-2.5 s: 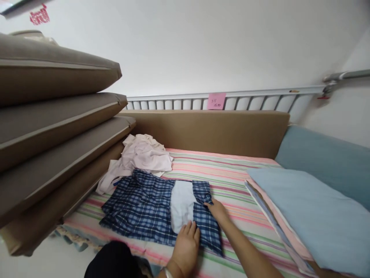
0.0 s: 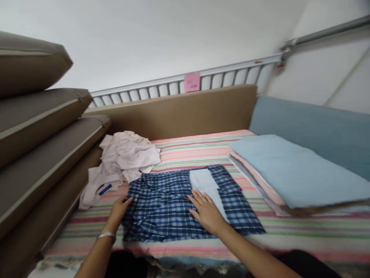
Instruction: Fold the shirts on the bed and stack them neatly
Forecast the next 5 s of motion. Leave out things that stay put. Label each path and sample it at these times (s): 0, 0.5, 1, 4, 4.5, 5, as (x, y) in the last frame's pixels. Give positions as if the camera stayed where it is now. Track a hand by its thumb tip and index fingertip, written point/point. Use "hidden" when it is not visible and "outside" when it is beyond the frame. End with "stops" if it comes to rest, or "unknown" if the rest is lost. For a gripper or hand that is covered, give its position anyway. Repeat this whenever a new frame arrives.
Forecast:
blue plaid shirt: (182, 205) (211, 204) (225, 204) (195, 203) stops
left hand: (133, 197)/(133, 198) (176, 167)/(175, 170) (206, 180)/(204, 176) unknown
right hand: (191, 210)/(188, 196) (204, 191)/(198, 183) (232, 186)/(229, 178) (228, 177)/(225, 178) (220, 180)/(220, 182) (217, 177)/(217, 180)

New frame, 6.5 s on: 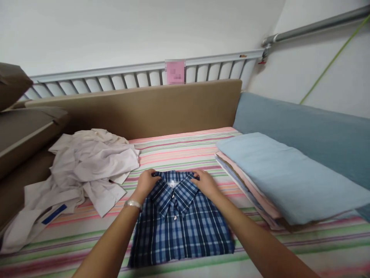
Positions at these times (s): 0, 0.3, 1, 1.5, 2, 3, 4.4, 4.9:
blue plaid shirt: (178, 219) (181, 221) (180, 223) (179, 223) (182, 222) (178, 224) (177, 220) (178, 210)
left hand: (160, 178)/(159, 176) (150, 230)/(157, 227) (170, 233)/(182, 215) (175, 229)/(181, 205) (171, 211)/(181, 201) (140, 191)/(139, 191) (145, 189)/(144, 198) (145, 186)/(146, 188)
right hand: (193, 179)/(191, 172) (210, 208)/(199, 196) (182, 186)/(174, 182) (178, 194)/(177, 196) (181, 188)/(178, 187) (206, 186)/(203, 189) unknown

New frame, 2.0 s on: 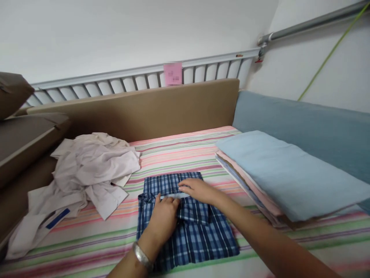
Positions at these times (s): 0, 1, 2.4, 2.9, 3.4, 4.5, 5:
blue plaid shirt: (184, 222) (180, 224) (179, 221) (180, 211) (234, 180) (282, 169) (295, 170)
left hand: (172, 212)/(182, 202) (141, 193)/(141, 193) (147, 191)/(145, 200) (146, 188)/(147, 190) (184, 142)/(180, 143) (260, 129)/(260, 132) (294, 138)/(285, 131)
right hand: (181, 188)/(179, 188) (207, 186)/(204, 189) unknown

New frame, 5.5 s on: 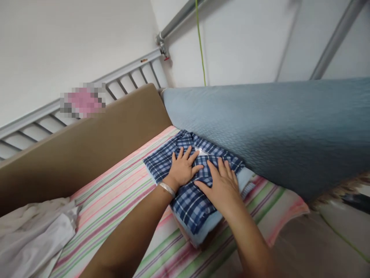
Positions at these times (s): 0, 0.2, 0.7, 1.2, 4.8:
white long-sleeved shirt: (38, 243) (38, 243) (38, 243) (38, 243) outside
left hand: (202, 164)/(198, 150) (186, 155)/(183, 144) (144, 178)/(144, 164) unknown
right hand: (196, 179)/(207, 160) (197, 179)/(211, 160) (198, 178)/(209, 161) (177, 214)/(179, 192) outside

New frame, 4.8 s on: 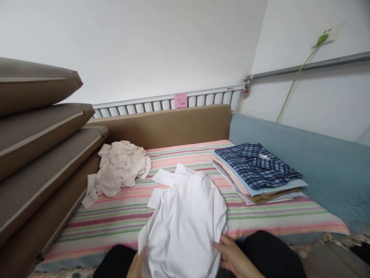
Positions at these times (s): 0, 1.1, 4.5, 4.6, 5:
white long-sleeved shirt: (185, 220) (194, 221) (174, 205) (175, 207) (181, 210)
right hand: (211, 241)/(207, 234) (176, 214)/(172, 215) (238, 225)/(236, 227) (229, 228)/(232, 228) (230, 231)/(227, 230)

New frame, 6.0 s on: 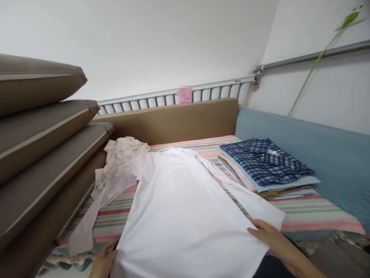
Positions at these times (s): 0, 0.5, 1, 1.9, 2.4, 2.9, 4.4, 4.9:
white long-sleeved shirt: (185, 212) (181, 206) (182, 208) (174, 186) stops
right hand: (247, 224)/(244, 222) (262, 248)/(257, 238) (262, 240)/(259, 235) (185, 190)/(183, 183) (187, 177)/(185, 172) (187, 175)/(186, 169) stops

